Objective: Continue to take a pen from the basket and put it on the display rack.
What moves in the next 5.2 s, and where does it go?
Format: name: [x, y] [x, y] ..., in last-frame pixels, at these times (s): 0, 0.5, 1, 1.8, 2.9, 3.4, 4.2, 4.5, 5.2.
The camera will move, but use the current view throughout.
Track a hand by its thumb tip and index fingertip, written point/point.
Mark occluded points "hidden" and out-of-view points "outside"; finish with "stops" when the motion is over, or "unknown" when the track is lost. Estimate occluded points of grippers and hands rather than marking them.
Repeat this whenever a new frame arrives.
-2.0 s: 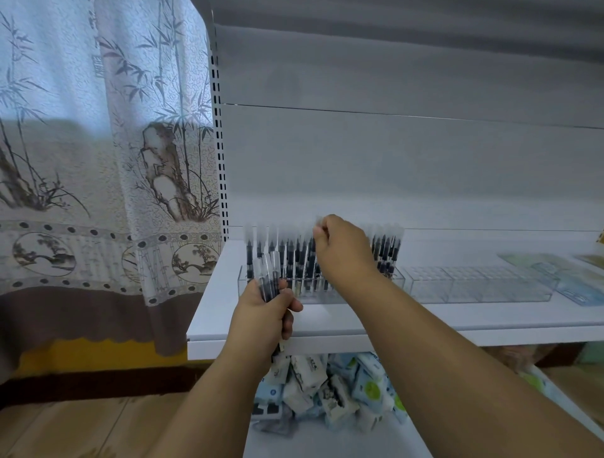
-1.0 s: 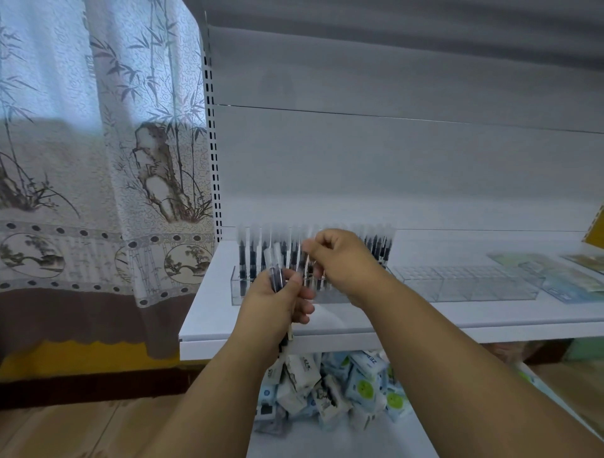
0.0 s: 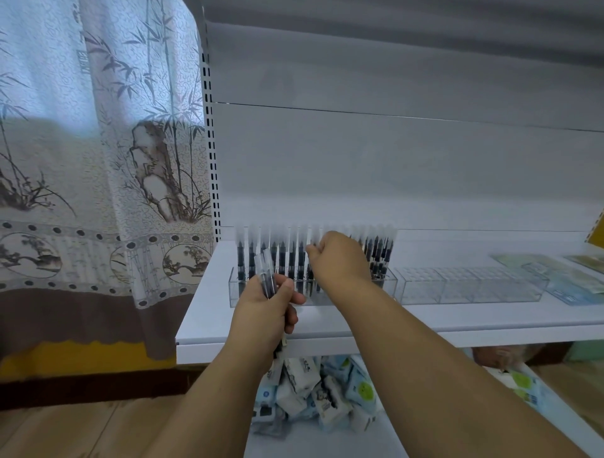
bunch of black pens: [268, 287] [287, 292] [283, 294] [284, 294] [288, 295] [293, 295] hidden hidden hidden
black pen with clear cap: hidden [296, 289] [342, 244] [323, 264] hidden hidden hidden hidden hidden
black pen with clear cap: hidden hidden hidden hidden [346, 243] [334, 265] hidden hidden hidden
black pen with clear cap: hidden hidden hidden hidden hidden hidden [351, 243] [347, 242] [332, 269]
left hand: [286, 279]/[287, 283] [295, 272]/[305, 287] [295, 278]/[301, 289] [294, 286]/[305, 283] [301, 286]/[308, 294] [303, 288]/[307, 297] [303, 293]/[316, 289] [305, 292]/[318, 287] [279, 291]/[291, 283]
right hand: [312, 242]/[323, 260] [289, 258]/[300, 277] [360, 206]/[357, 220] [318, 239]/[330, 255] [350, 222]/[351, 231] [333, 238]/[342, 253] [364, 209]/[363, 218] [355, 205]/[353, 213] [326, 254]/[334, 252]

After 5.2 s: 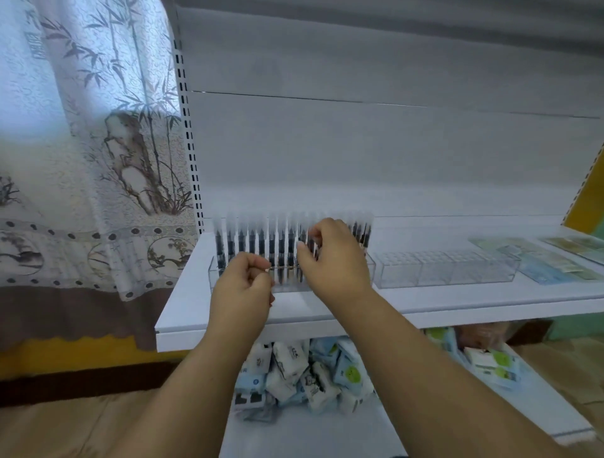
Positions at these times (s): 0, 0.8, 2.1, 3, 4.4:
bunch of black pens: hidden hidden outside outside [309, 293]
black pen with clear cap: hidden hidden hidden outside [362, 252]
left hand: [257, 276]/[269, 267] outside outside outside [327, 293]/[313, 279]
right hand: [303, 239]/[311, 237] outside outside outside [357, 244]/[360, 252]

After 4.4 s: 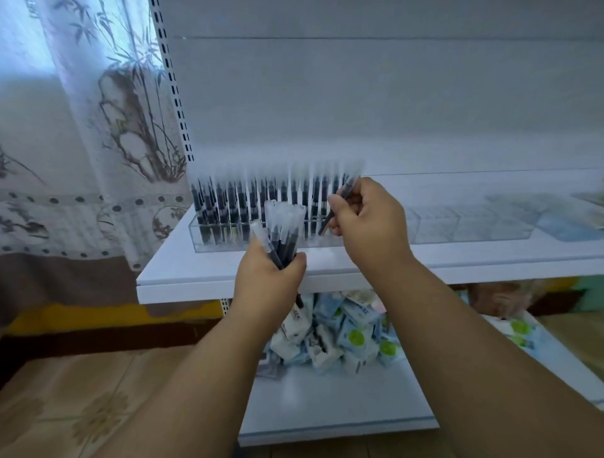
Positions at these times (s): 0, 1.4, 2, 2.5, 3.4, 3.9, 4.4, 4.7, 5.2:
bunch of black pens: [282, 247] [289, 210] [302, 209] [308, 213] [276, 251] [298, 236] [303, 234] [293, 238] [288, 243]
black pen with clear cap: hidden hidden [307, 188] [330, 172] [325, 205] hidden hidden hidden hidden
black pen with clear cap: hidden hidden hidden hidden hidden [317, 246] [320, 240] [338, 185] [341, 183]
left hand: [302, 247]/[288, 233] [298, 209]/[289, 205] [324, 212]/[307, 211] [332, 184]/[331, 201] [292, 225]/[292, 236] [320, 213]/[324, 225] [325, 216]/[328, 224] [316, 217]/[319, 228] [307, 224]/[311, 229]
right hand: [334, 193]/[337, 202] [282, 183]/[307, 186] [306, 152]/[314, 164] [340, 151]/[331, 165] [331, 188]/[332, 191] [308, 198]/[314, 217] [311, 197]/[321, 210] [350, 153]/[345, 164] [345, 150]/[346, 161]

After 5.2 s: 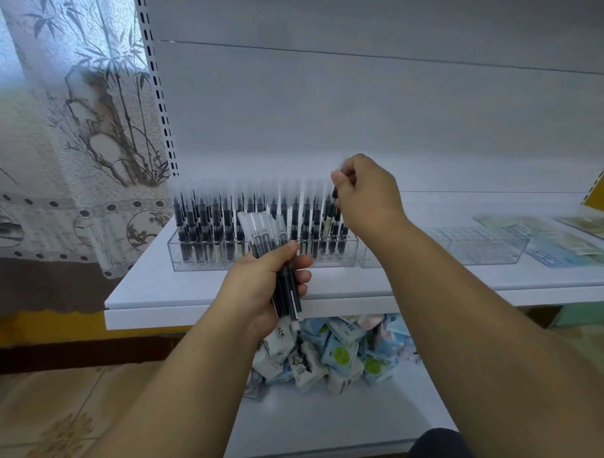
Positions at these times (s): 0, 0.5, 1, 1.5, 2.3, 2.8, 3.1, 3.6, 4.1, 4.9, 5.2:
bunch of black pens: [277, 265] [296, 261] [296, 271] [290, 267] [306, 262] [307, 261] [307, 257] [355, 256] stops
black pen with clear cap: hidden [312, 265] [357, 187] [340, 220] hidden hidden hidden hidden hidden hidden hidden
black pen with clear cap: hidden hidden hidden hidden [346, 223] [359, 199] [349, 227] hidden hidden hidden hidden
black pen with clear cap: hidden hidden hidden hidden hidden hidden hidden [385, 253] [408, 191] [420, 190] [410, 205]
left hand: [297, 245]/[301, 251] [316, 241]/[327, 249] [319, 252]/[326, 258] [313, 245]/[321, 249] [328, 244]/[338, 247] [330, 242]/[333, 245] [329, 237]/[334, 239] [382, 239]/[393, 244] [374, 230]/[381, 232] [385, 229]/[377, 230] [376, 233]/[376, 234]
right hand: [339, 170]/[340, 180] [303, 219]/[311, 239] [375, 148]/[378, 159] [344, 194]/[356, 204] [355, 188]/[357, 208] [363, 172]/[367, 188] [345, 216]/[358, 229] [362, 220]/[368, 231] [416, 151]/[409, 164] [389, 161]/[391, 167] [386, 180]/[386, 185]

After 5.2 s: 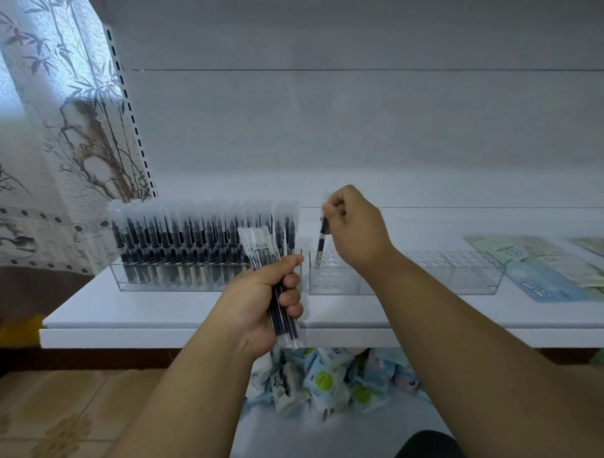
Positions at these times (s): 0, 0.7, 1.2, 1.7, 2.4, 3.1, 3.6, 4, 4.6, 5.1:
bunch of black pens: [272, 285] [306, 272] [301, 278] [301, 280] [318, 280] [303, 280] [309, 281] [314, 281] [308, 284] [305, 287]
black pen with clear cap: hidden [322, 280] [354, 203] [334, 234] stops
black pen with clear cap: hidden hidden hidden hidden [328, 278] [357, 213] [345, 234] stops
left hand: [301, 261]/[305, 261] [330, 260]/[339, 260] [333, 265]/[334, 261] [326, 271]/[331, 259] [343, 278]/[354, 270] [324, 271]/[338, 258] [333, 275]/[347, 260] [342, 264]/[361, 253] [331, 268]/[345, 257] [328, 263]/[335, 258]
right hand: [329, 201]/[331, 206] [307, 221]/[317, 248] [377, 157]/[372, 173] [336, 205]/[343, 217] [317, 241]/[319, 248] [364, 189]/[365, 189] [350, 199]/[357, 201] [374, 177]/[363, 191] [372, 181]/[373, 201] [359, 205]/[364, 224]

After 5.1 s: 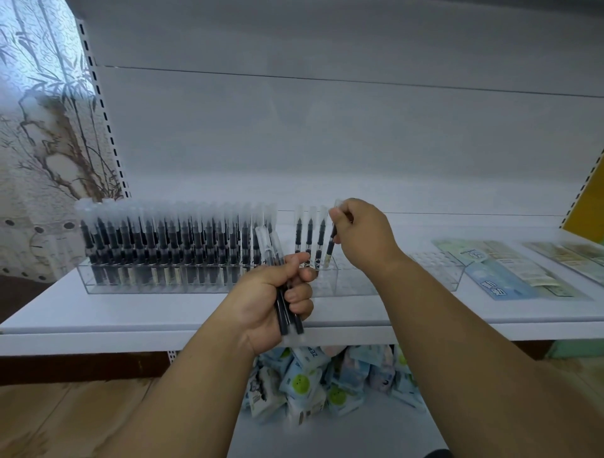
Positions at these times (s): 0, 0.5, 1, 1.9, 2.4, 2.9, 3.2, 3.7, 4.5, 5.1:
bunch of black pens: [281, 286] [287, 284] [307, 274] [298, 279] hidden hidden hidden hidden hidden hidden
black pen with clear cap: hidden hidden [328, 249] [342, 237] stops
black pen with clear cap: hidden hidden hidden hidden [351, 224] [356, 225] [366, 218] [348, 239] stops
black pen with clear cap: hidden hidden hidden hidden [311, 276] [293, 278] [294, 281] [302, 277] [379, 215] [360, 241]
left hand: [304, 263]/[311, 259] [311, 260]/[318, 255] [337, 267]/[345, 258] [325, 264]/[341, 262] [340, 256]/[361, 260] [317, 262]/[334, 261] [317, 264]/[333, 264] [329, 261]/[343, 261] [346, 270]/[354, 271] [318, 268]/[327, 267]
right hand: [335, 208]/[339, 226] [330, 232]/[330, 237] [323, 212]/[318, 230] [348, 201]/[356, 199] [363, 187]/[357, 203] [367, 186]/[369, 204] [386, 178]/[383, 196] [344, 208]/[351, 221] [399, 179]/[397, 198] [363, 222]/[372, 234]

